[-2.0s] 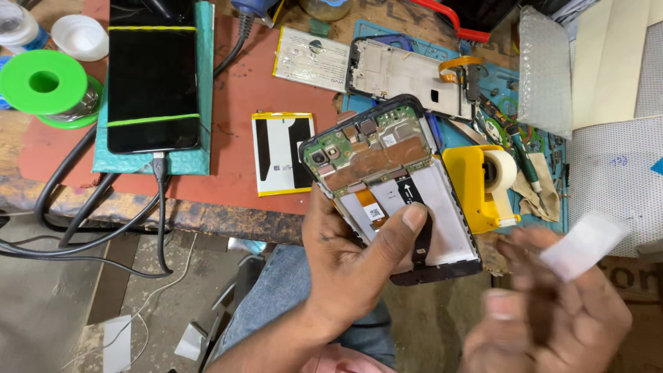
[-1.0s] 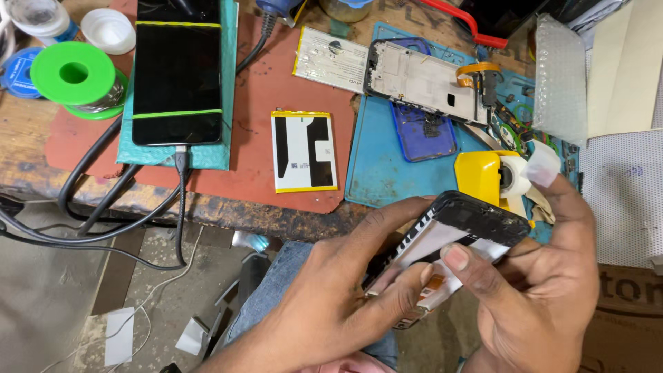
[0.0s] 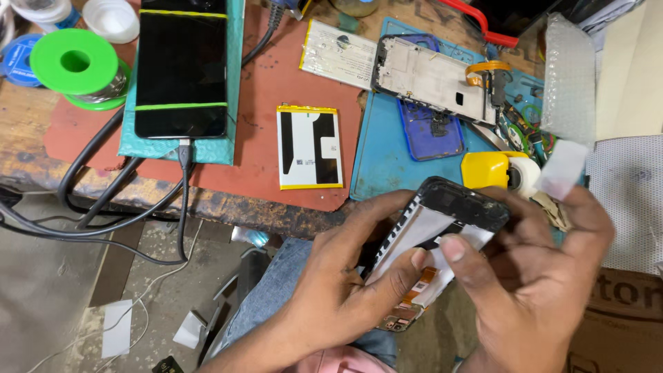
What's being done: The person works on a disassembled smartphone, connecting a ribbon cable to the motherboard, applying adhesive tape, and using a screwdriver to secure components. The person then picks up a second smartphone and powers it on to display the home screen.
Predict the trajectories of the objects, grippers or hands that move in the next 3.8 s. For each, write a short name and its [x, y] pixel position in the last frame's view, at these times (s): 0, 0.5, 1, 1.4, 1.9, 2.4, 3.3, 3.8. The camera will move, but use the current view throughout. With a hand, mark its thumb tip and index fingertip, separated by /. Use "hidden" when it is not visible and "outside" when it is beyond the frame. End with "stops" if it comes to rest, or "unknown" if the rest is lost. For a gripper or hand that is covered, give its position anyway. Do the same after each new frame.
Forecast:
disassembled smartphone with exposed motherboard: [433, 252] [421, 258] [419, 254] [417, 254] [424, 259] stops
strip of translucent tape: [561, 169] [507, 180] [431, 251] [443, 295] [438, 266] [430, 251] [437, 247] [426, 247]
left hand: [414, 264]/[406, 202] [413, 252]/[397, 215] [412, 255]/[395, 206] [410, 252]/[396, 209] [420, 258]/[409, 213] [419, 255]/[407, 212] [419, 261]/[404, 213] [414, 255]/[399, 212]
right hand: [455, 245]/[555, 194] [437, 244]/[512, 190] [446, 255]/[450, 238] [457, 288]/[466, 268] [449, 267]/[467, 242] [441, 249]/[465, 238] [455, 234]/[460, 195] [435, 243]/[460, 187]

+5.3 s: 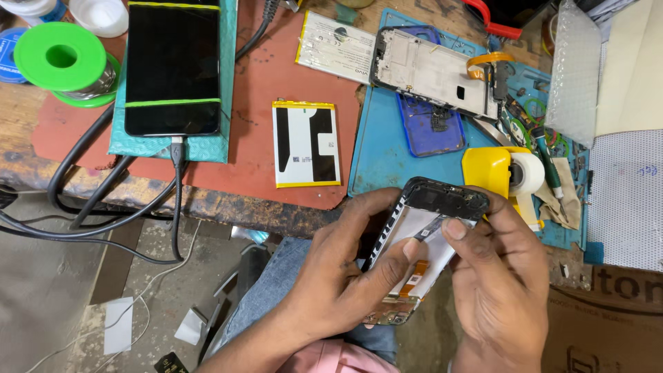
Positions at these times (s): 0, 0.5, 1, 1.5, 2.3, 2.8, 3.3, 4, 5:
disassembled smartphone with exposed motherboard: [421, 251] [406, 274] [385, 187] [382, 202] [385, 204] [393, 206] [513, 207] [522, 196] [516, 195]
strip of translucent tape: [428, 231] [425, 251] [409, 233] hidden hidden hidden [482, 256] [492, 244] [487, 245]
left hand: [413, 249]/[401, 198] [402, 260]/[415, 204] [403, 253]/[389, 184] [398, 232]/[374, 178] [402, 223]/[385, 179] [411, 211]/[402, 167] [528, 200]/[527, 168] [536, 192]/[534, 149] [529, 192]/[522, 158]
right hand: [458, 225]/[461, 187] [446, 251]/[472, 178] [416, 263]/[428, 220] [382, 277]/[404, 235] [384, 280]/[406, 241] [500, 268]/[507, 242] [568, 222]/[544, 221] [559, 209]/[541, 211] [554, 249]/[548, 262]

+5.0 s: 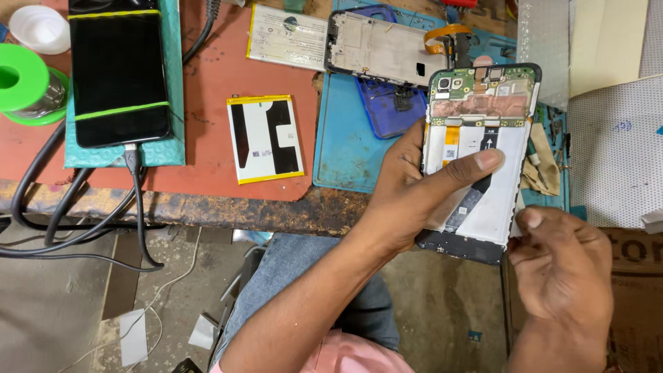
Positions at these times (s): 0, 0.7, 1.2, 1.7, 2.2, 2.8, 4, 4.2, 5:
disassembled smartphone with exposed motherboard: [480, 163] [482, 163] [480, 168] [462, 166] [460, 167] [464, 173] [460, 176] [455, 176] [460, 188]
strip of translucent tape: [517, 221] [515, 222] [514, 224] [481, 201] [469, 200] [476, 201] hidden hidden hidden
left hand: [489, 158]/[484, 123] [487, 163]/[480, 126] [491, 177]/[487, 140] [478, 176]/[479, 143] [477, 172]/[478, 132] [478, 173]/[482, 135] [475, 188]/[472, 155] [471, 182]/[468, 134] [478, 194]/[479, 173]
right hand: [540, 213]/[535, 227] [499, 225]/[502, 220] [508, 238]/[522, 234] [481, 209]/[499, 204] [474, 207]/[497, 196] [479, 206]/[579, 170] [474, 217]/[509, 185] [467, 220]/[502, 187] [477, 218]/[505, 213]

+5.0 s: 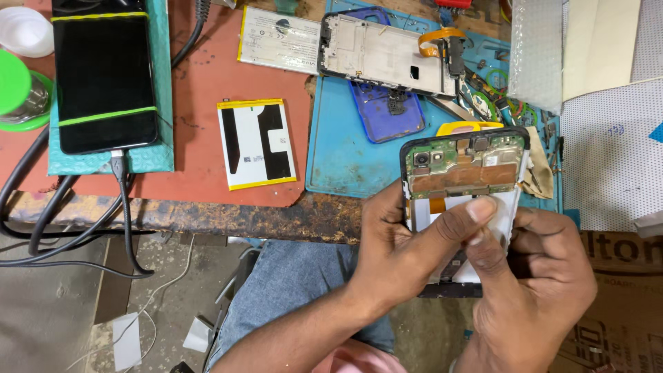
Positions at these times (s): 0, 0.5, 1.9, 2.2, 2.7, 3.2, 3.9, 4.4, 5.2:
disassembled smartphone with exposed motherboard: [463, 210] [469, 223] [327, 144] [284, 115] [284, 117] [269, 115] stops
black smartphone with green rubber bands: [106, 69] [106, 69] [106, 69] [106, 69] [121, 33] [131, 146] [220, 194] [199, 259] [162, 330]
left hand: [478, 210]/[479, 189] [467, 245]/[475, 201] [197, 147]/[158, 142] [157, 69]/[18, 46] [180, 61]/outside [177, 184]/[70, 50] [237, 273]/[173, 104] [188, 216]/[194, 181] [78, 313]/[166, 264]
right hand: [476, 232]/[503, 226] [488, 221]/[495, 221] [358, 197]/[355, 149] [299, 142]/[318, 95] [294, 143]/[327, 108] [303, 150]/[320, 122] [269, 247]/[269, 177] [236, 305]/[254, 246] [247, 354]/[232, 315]

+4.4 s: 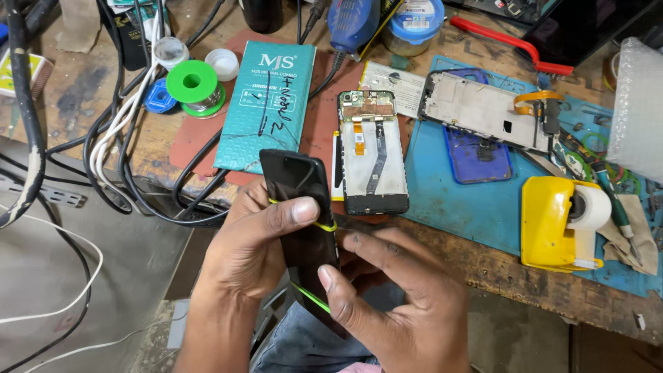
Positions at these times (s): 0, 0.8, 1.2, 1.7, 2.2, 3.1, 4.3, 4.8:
black smartphone with green rubber bands: [306, 240] [275, 282] [246, 291] [287, 250] [292, 250] [264, 204] [240, 206] [161, 192]
left hand: [307, 207]/[310, 188] [246, 244]/[293, 232] [213, 266]/[252, 254] [303, 223]/[310, 200] [308, 225]/[316, 205] [200, 141]/[250, 121] [126, 183]/[255, 148] [58, 184]/[179, 137]
right hand: [327, 280]/[346, 239] [328, 322]/[320, 291] [313, 326]/[311, 291] [346, 263]/[335, 253] [355, 263]/[346, 258] [343, 236]/[337, 213] [338, 228]/[338, 201] [294, 275]/[304, 225]

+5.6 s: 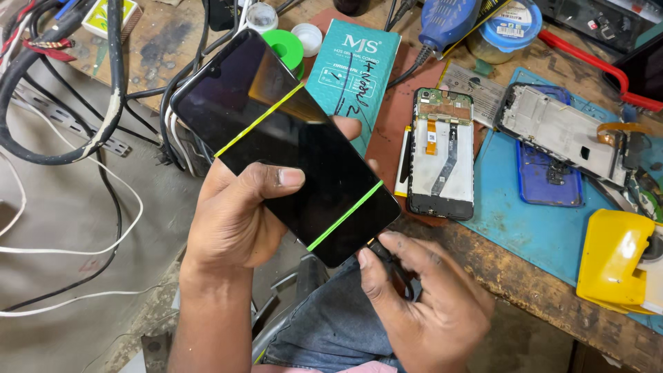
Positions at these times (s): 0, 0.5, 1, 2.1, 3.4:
black smartphone with green rubber bands: [285, 147] [283, 147] [287, 153] [284, 149] [271, 149]
black charging cable: [383, 254] [373, 242] [361, 249] [377, 249] hidden
left hand: [292, 181]/[322, 115] [280, 162]/[305, 99] [280, 158]/[306, 104] [281, 162]/[301, 94] [166, 113]/[277, 73]
right hand: [365, 258]/[389, 232] [361, 257]/[383, 230] [355, 262]/[373, 236] [359, 253]/[381, 225] [372, 226]/[367, 199]

